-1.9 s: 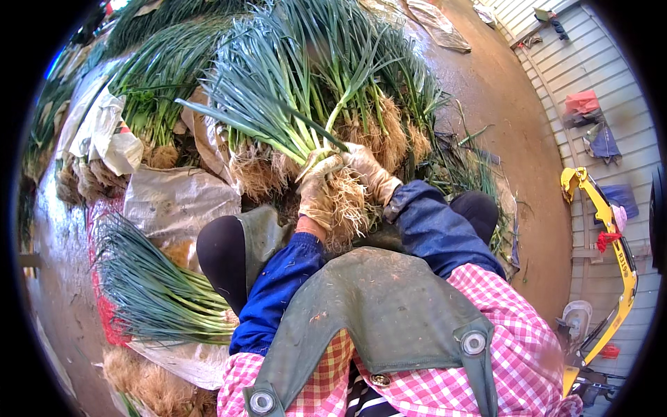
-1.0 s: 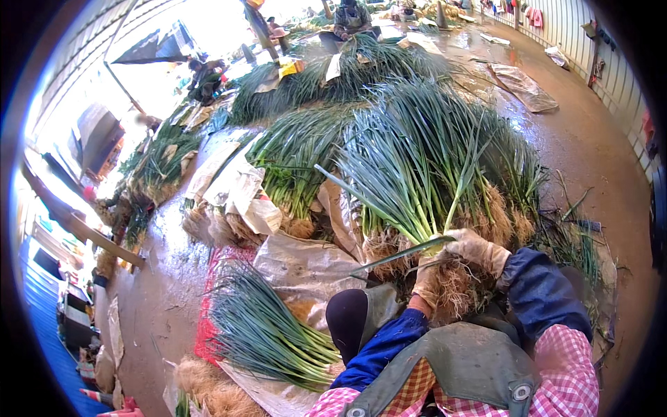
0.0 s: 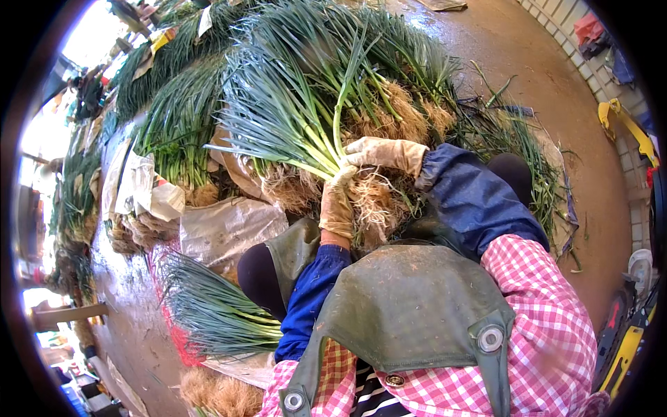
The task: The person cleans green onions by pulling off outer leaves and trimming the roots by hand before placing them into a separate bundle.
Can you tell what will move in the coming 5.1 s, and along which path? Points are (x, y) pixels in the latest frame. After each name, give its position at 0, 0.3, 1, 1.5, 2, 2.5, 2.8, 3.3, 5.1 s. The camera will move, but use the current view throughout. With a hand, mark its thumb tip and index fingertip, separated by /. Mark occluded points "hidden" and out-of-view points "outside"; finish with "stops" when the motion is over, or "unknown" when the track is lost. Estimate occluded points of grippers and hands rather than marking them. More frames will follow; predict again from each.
large bunch of green onions: (313, 144) (318, 146) (304, 145) (317, 154) (314, 151) (311, 150) (312, 149) (311, 146) (303, 154)
left hand: (349, 170)/(350, 163) (360, 175)/(364, 163) (346, 161)/(348, 151) (357, 173)/(361, 162) (357, 167)/(362, 164) (358, 170)/(362, 174) (355, 168)/(362, 166) (361, 168)/(366, 166) (340, 168)/(345, 164)
right hand: (344, 166)/(341, 168) (364, 192)/(348, 181) (401, 122)/(410, 119) (376, 183)/(370, 176) (342, 127)/(350, 138) (341, 153)/(353, 153) (372, 171)/(377, 174) (341, 107)/(354, 101) (347, 158)/(342, 156)

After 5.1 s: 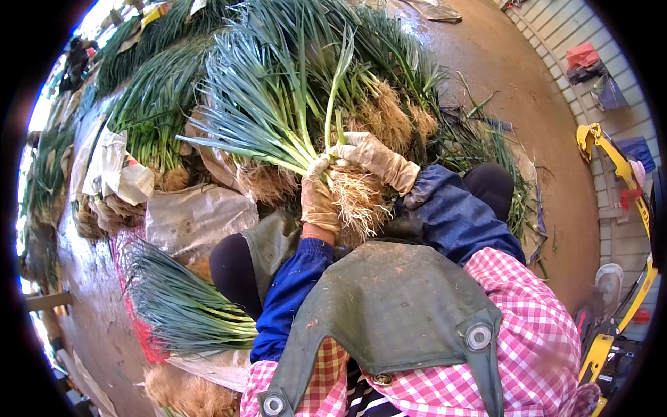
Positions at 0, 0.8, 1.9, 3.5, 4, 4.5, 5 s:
large bunch of green onions: (287, 141) (302, 141) (331, 137) (415, 76) (549, 58) (541, 57) (533, 78)
left hand: (324, 160)/(329, 156) (342, 166)/(345, 160) (375, 188)/(383, 188) (194, 165)/(186, 161) (203, 115)/(211, 107) (468, 48)/(468, 35) (505, 99)/(512, 76)
right hand: (333, 150)/(327, 148) (357, 181)/(349, 182) (349, 168)/(337, 184) (486, 88)/(475, 79) (617, 92)/(613, 83) (596, 70)/(598, 67) (570, 76)/(566, 68)

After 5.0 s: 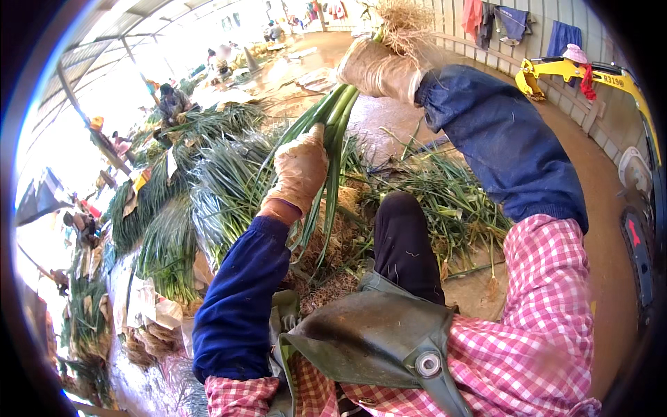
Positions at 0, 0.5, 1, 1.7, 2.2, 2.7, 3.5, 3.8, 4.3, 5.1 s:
large bunch of green onions: (336, 113) (346, 131) (349, 104) (386, 70) (386, 86) (278, 96) (208, 204) (194, 230) (178, 266) (229, 395)
left hand: (326, 147)/(320, 128) (327, 155)/(324, 156) (306, 211)/(307, 212) (418, 201)/(429, 180) (381, 118)/(354, 64) (294, 107)/(293, 99) (235, 194)/(233, 188) (209, 228)/(208, 222) (193, 256)/(190, 251) (251, 392)/(247, 380)
right hand: (363, 75)/(358, 72) (360, 95)/(359, 92) (389, 66)/(389, 66) (465, 69)/(459, 63) (404, 68)/(404, 63) (411, 62)/(403, 47) (284, 116)/(274, 115) (269, 153)/(269, 152) (273, 210)/(271, 211) (320, 226)/(322, 230)

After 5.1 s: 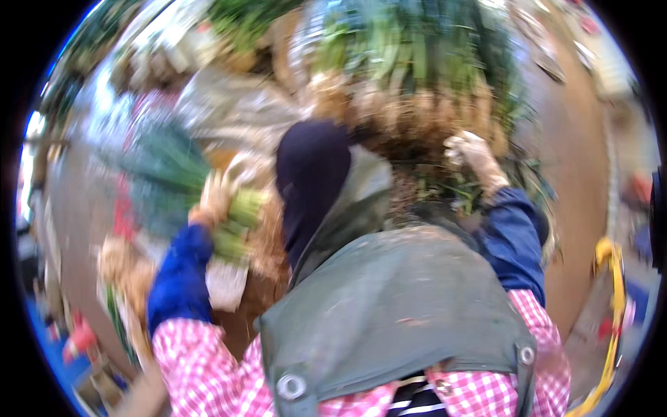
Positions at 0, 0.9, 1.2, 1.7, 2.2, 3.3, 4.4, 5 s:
small bunch of green onions: hidden hidden (515, 106) (515, 79) (488, 90) (435, 71) (429, 73) (410, 39)
left hand: (224, 204)/(230, 188) (415, 70)/(427, 64) (445, 123)/(450, 123) (453, 115)/(455, 117) (457, 111)/(471, 124) (428, 103)/(430, 106) (444, 110)/(442, 109) (428, 70)/(434, 67)
right hand: (453, 138)/(448, 142) (467, 83)/(467, 80) (505, 108)/(506, 108) (507, 84)/(505, 82) (479, 109)/(470, 105) (504, 126)/(499, 134) (496, 117)/(493, 116) (514, 60)/(504, 58)

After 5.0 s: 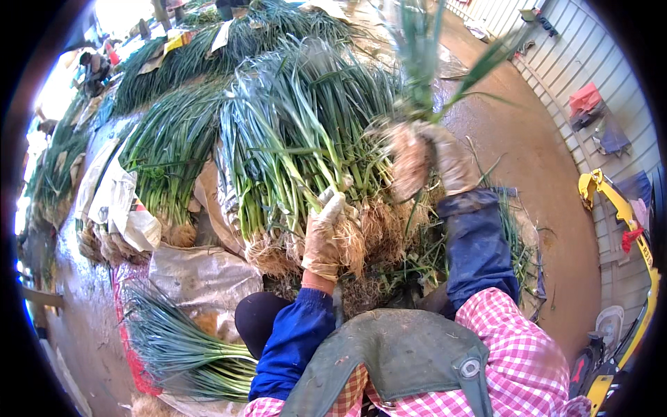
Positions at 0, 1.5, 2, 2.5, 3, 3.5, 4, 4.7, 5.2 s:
small bunch of green onions: (313, 167) (293, 194) (296, 191) (310, 200) (281, 194) (267, 210) (292, 209) stops
single green onion: (417, 94) hidden hidden hidden (349, 107) (349, 138) stops
left hand: (342, 197)/(348, 185) (305, 220)/(320, 221) (307, 220)/(322, 223) (323, 222)/(332, 225) (308, 238)/(328, 229) (300, 247)/(310, 262) (307, 238)/(326, 243) (321, 238)/(335, 240) (294, 239)/(308, 230)
right hand: (424, 128)/(413, 127) (352, 149)/(356, 153) (484, 139)/(476, 135) (324, 209)/(331, 189) (348, 129)/(352, 116) (281, 211)/(269, 216) (315, 222)/(315, 225) (285, 196)/(287, 197) (307, 221)/(307, 222)

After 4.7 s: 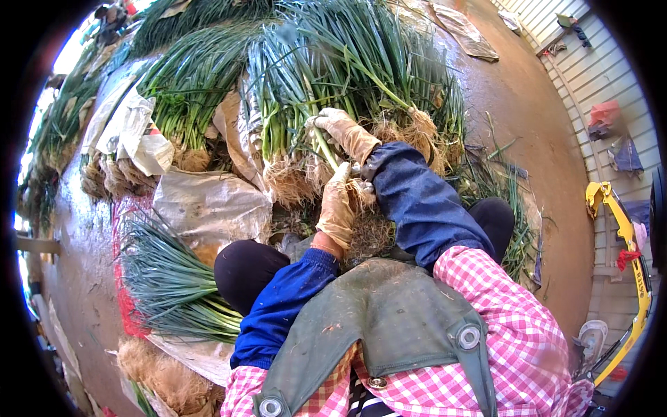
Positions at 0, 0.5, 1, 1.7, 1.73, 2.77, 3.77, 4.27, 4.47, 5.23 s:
small bunch of green onions: (318, 133) (316, 130) (320, 125) (310, 130) (316, 129) (329, 125) (349, 122) (314, 131) (308, 135) (328, 114)
left hand: (344, 161)/(358, 165) (316, 162)/(331, 155) (343, 161)/(353, 159) (350, 146)/(358, 148) (348, 145)/(355, 148) (358, 150)/(369, 149) (367, 140)/(374, 136) (332, 154)/(340, 148) (326, 157)/(334, 153) (353, 150)/(358, 146)
right hand: (311, 121)/(311, 124) (336, 137)/(335, 140) (361, 141)/(354, 146) (545, 212)/(550, 209) (541, 214)/(551, 210) (368, 175)/(359, 169) (413, 202)/(404, 196) (361, 238)/(361, 232) (325, 250)/(326, 250) (379, 228)/(375, 227)

